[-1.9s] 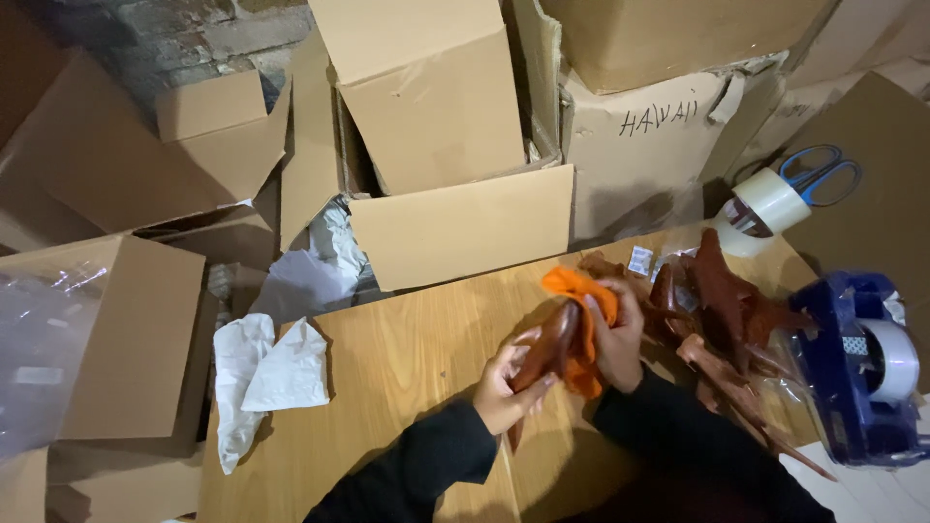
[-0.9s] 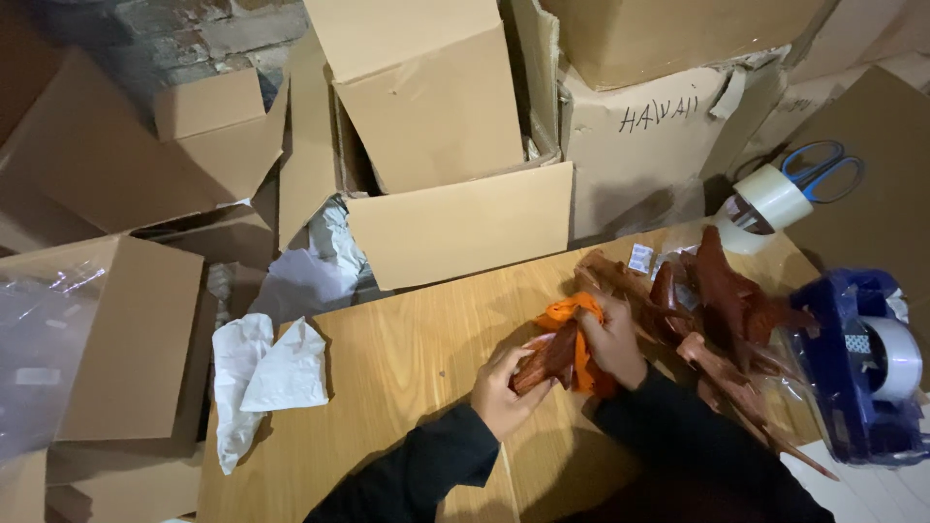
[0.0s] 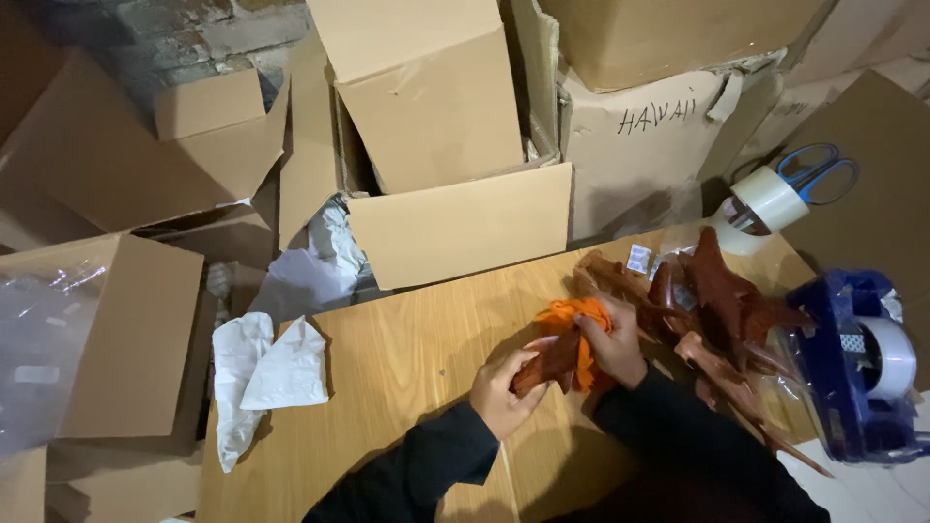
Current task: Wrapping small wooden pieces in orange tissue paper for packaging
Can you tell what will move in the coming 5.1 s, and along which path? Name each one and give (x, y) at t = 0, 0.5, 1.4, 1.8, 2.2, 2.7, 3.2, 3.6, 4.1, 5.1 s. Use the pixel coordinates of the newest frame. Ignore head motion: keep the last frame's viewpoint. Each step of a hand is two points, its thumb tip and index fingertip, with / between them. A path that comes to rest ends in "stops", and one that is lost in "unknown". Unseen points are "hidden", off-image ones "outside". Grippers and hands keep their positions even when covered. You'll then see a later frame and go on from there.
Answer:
carved wooden shark figurine: (549, 362) (552, 364) (548, 359) (547, 358) (545, 352) (550, 335) (548, 343) (548, 339) (549, 330) (537, 345)
orange cloth: (583, 334) (583, 334) (582, 338) (581, 339) (579, 340) (575, 352) (577, 348) (581, 345) (582, 337) (572, 335)
left hand: (548, 381)/(541, 355) (546, 383)/(540, 360) (545, 375)/(535, 357) (544, 378)/(534, 358) (547, 371)/(532, 349) (539, 365)/(534, 328) (541, 370)/(535, 330) (541, 367)/(537, 329) (542, 363)/(546, 375) (528, 355)/(560, 344)
right hand: (577, 309)/(587, 326) (581, 316)/(593, 332) (579, 308)/(569, 322) (576, 314)/(572, 316) (580, 289)/(557, 290) (585, 312)/(568, 291) (577, 329)/(565, 295) (573, 321)/(576, 304) (554, 328)/(568, 306) (568, 307)/(563, 284)

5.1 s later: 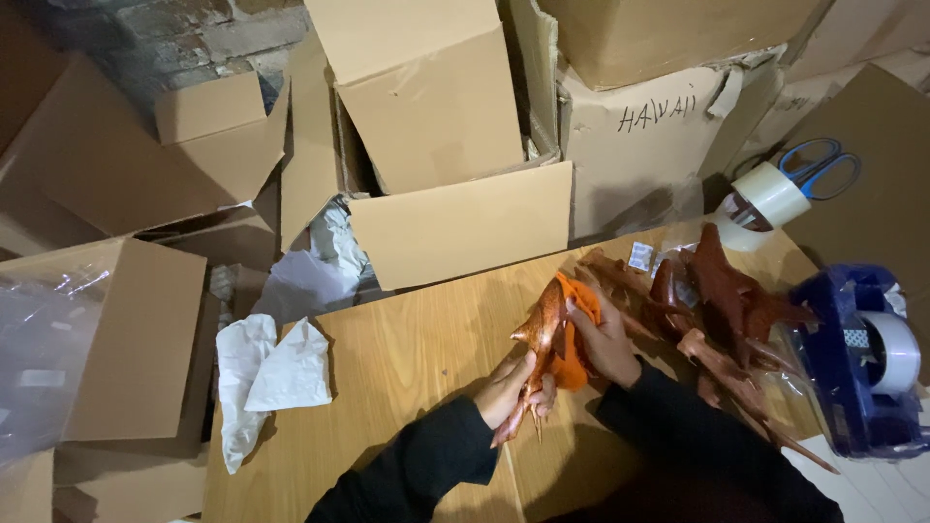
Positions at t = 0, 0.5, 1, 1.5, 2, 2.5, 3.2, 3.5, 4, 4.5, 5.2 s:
carved wooden shark figurine: (539, 343) (541, 346) (541, 351) (545, 353) (533, 350) (537, 356) (533, 358) (536, 360) stops
orange cloth: (574, 333) (575, 333) (572, 334) (578, 335) (565, 337) (570, 329) (572, 350) stops
left hand: (531, 353)/(563, 342) (528, 346)/(548, 380) (525, 346)/(554, 373) (527, 349)/(550, 390) (513, 341)/(549, 370) (519, 354)/(554, 379) (516, 351)/(546, 384) (522, 349)/(547, 386) (522, 341)/(550, 382) (518, 343)/(549, 386) (520, 353)/(542, 394)
right hand: (570, 305)/(565, 282) (565, 308)/(570, 281) (564, 321)/(566, 293) (576, 303)/(575, 283) (562, 311)/(556, 300) (579, 296)/(576, 279) (555, 309)/(542, 296) (558, 303)/(548, 301) (552, 307)/(541, 295) (558, 298)/(545, 295) (562, 331)/(540, 308)

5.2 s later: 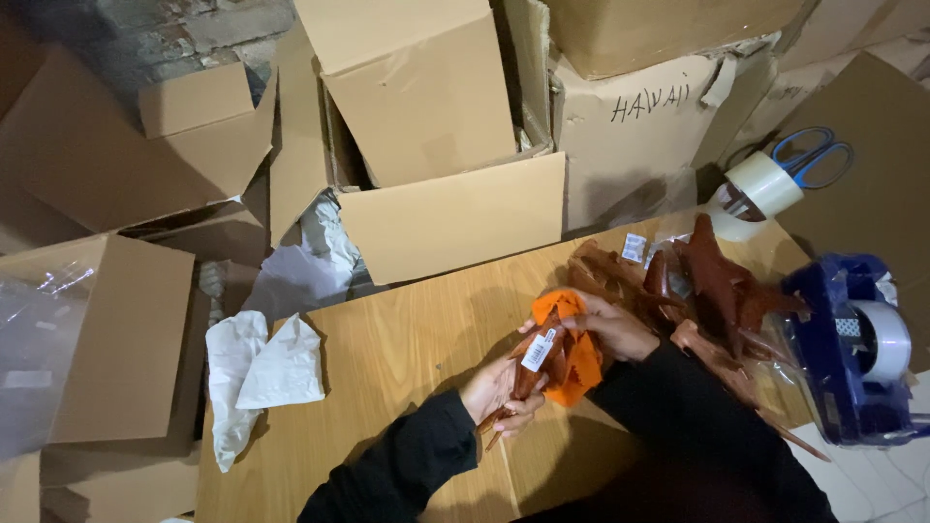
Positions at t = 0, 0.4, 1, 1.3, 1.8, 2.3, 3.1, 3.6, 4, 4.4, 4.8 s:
carved wooden shark figurine: (532, 362) (533, 360) (514, 339) (525, 349) (518, 345) (523, 348) stops
left hand: (515, 348)/(538, 389) (514, 344)/(542, 385) (497, 330)/(531, 361) (504, 332)/(538, 366) (501, 330)/(535, 366) (505, 331)/(539, 367) (507, 324)/(545, 366) (506, 337)/(540, 376) (505, 329)/(535, 370) (507, 339)/(538, 379) (504, 333)/(539, 371)
right hand: (557, 326)/(535, 303) (567, 289)/(555, 281) (554, 304)/(543, 292) (554, 298)/(558, 288) (549, 306)/(543, 298) (555, 308)/(550, 300) stops

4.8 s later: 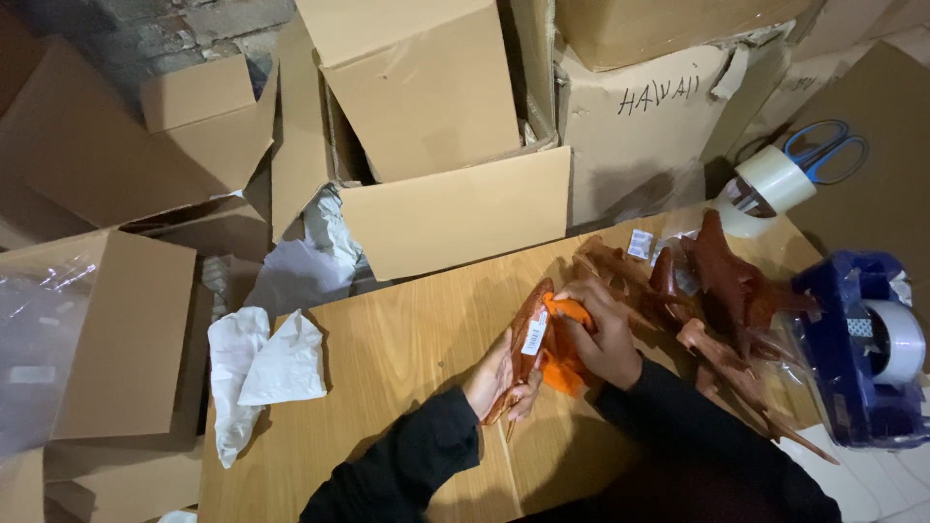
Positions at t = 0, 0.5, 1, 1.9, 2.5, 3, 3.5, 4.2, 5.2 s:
orange cloth: (562, 346) (559, 343) (562, 343) (561, 344) (561, 345) (567, 345) (572, 342) (570, 350) (583, 360)
left hand: (506, 328)/(542, 366) (502, 325)/(538, 365) (508, 328)/(539, 371) (512, 335)/(542, 375) (503, 326)/(537, 367) (507, 328)/(538, 375) (519, 341)/(541, 385) (513, 334)/(546, 381) (525, 337)/(557, 302)
right hand: (562, 309)/(558, 299) (557, 308)/(555, 297) (560, 306)/(555, 298) (561, 309)/(557, 300) (559, 304)/(553, 298) (554, 303)/(542, 286) (560, 302)/(555, 298) (544, 308)/(544, 296) (567, 329)/(548, 318)

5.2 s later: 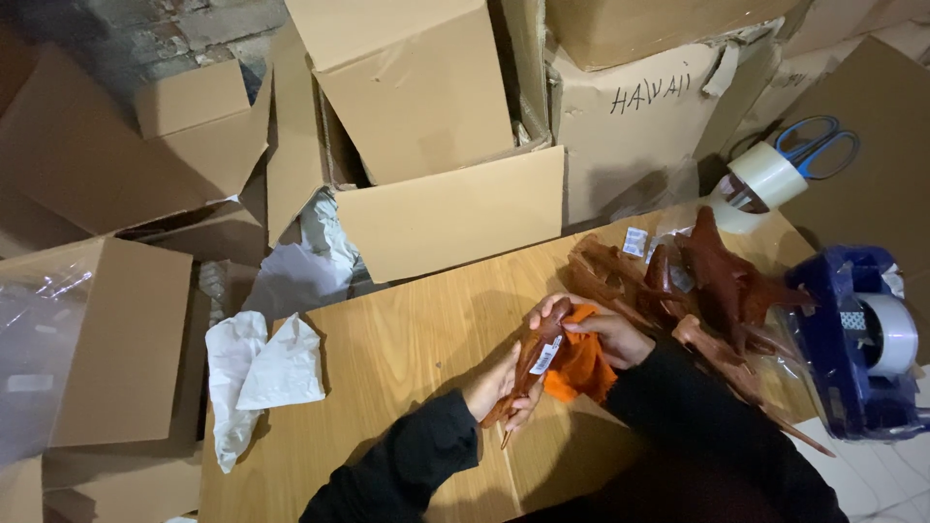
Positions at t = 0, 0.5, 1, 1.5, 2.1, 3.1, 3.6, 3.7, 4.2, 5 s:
carved wooden shark figurine: (536, 362) (540, 369) (533, 366) (531, 363) (522, 359) (515, 368) (513, 381) (517, 376) (529, 361) (530, 361)
orange cloth: (581, 360) (586, 365) (579, 365) (575, 358) (557, 368) (544, 365) (539, 369) (541, 365) (561, 360) (562, 360)
left hand: (523, 338)/(554, 303) (523, 350)/(523, 413) (513, 348)/(542, 318) (513, 344)/(541, 387) (505, 330)/(538, 371) (506, 329)/(541, 375) (510, 341)/(540, 392) (513, 336)/(542, 385) (516, 328)/(549, 374) (517, 339)/(547, 380)
right hand: (564, 330)/(545, 319) (573, 345)/(552, 334) (558, 338)/(538, 326) (545, 304)/(533, 298) (538, 341)/(514, 299) (523, 356)/(506, 317) (512, 372)/(506, 321) (517, 372)/(510, 320) (529, 346)/(541, 276) (531, 346)/(539, 281)

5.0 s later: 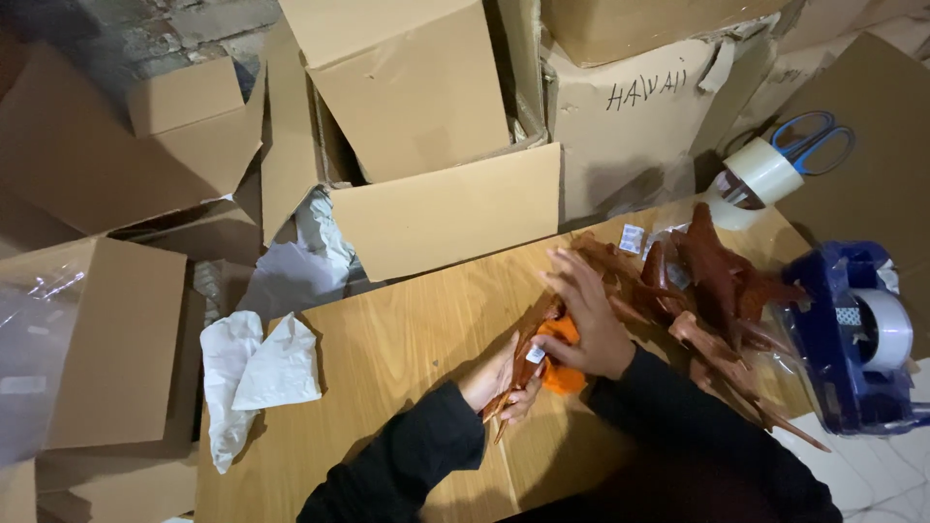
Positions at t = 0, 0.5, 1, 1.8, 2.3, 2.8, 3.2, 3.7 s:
carved wooden shark figurine: (527, 359) (525, 362) (525, 359) (538, 357) (521, 359) (532, 369) (524, 333) (532, 340)
left hand: (514, 336)/(545, 377) (513, 329)/(545, 373) (513, 335)/(545, 379) (515, 335)/(543, 379) (511, 330)/(541, 373) (526, 346)/(539, 360) (536, 354)/(533, 323) (540, 358)/(540, 338)
right hand: (528, 344)/(536, 278) (519, 359)/(527, 290) (520, 351)/(535, 283) (581, 293)/(557, 262) (536, 349)/(521, 291) (538, 336)/(543, 338) (565, 309)/(540, 287) (534, 315)/(524, 281)

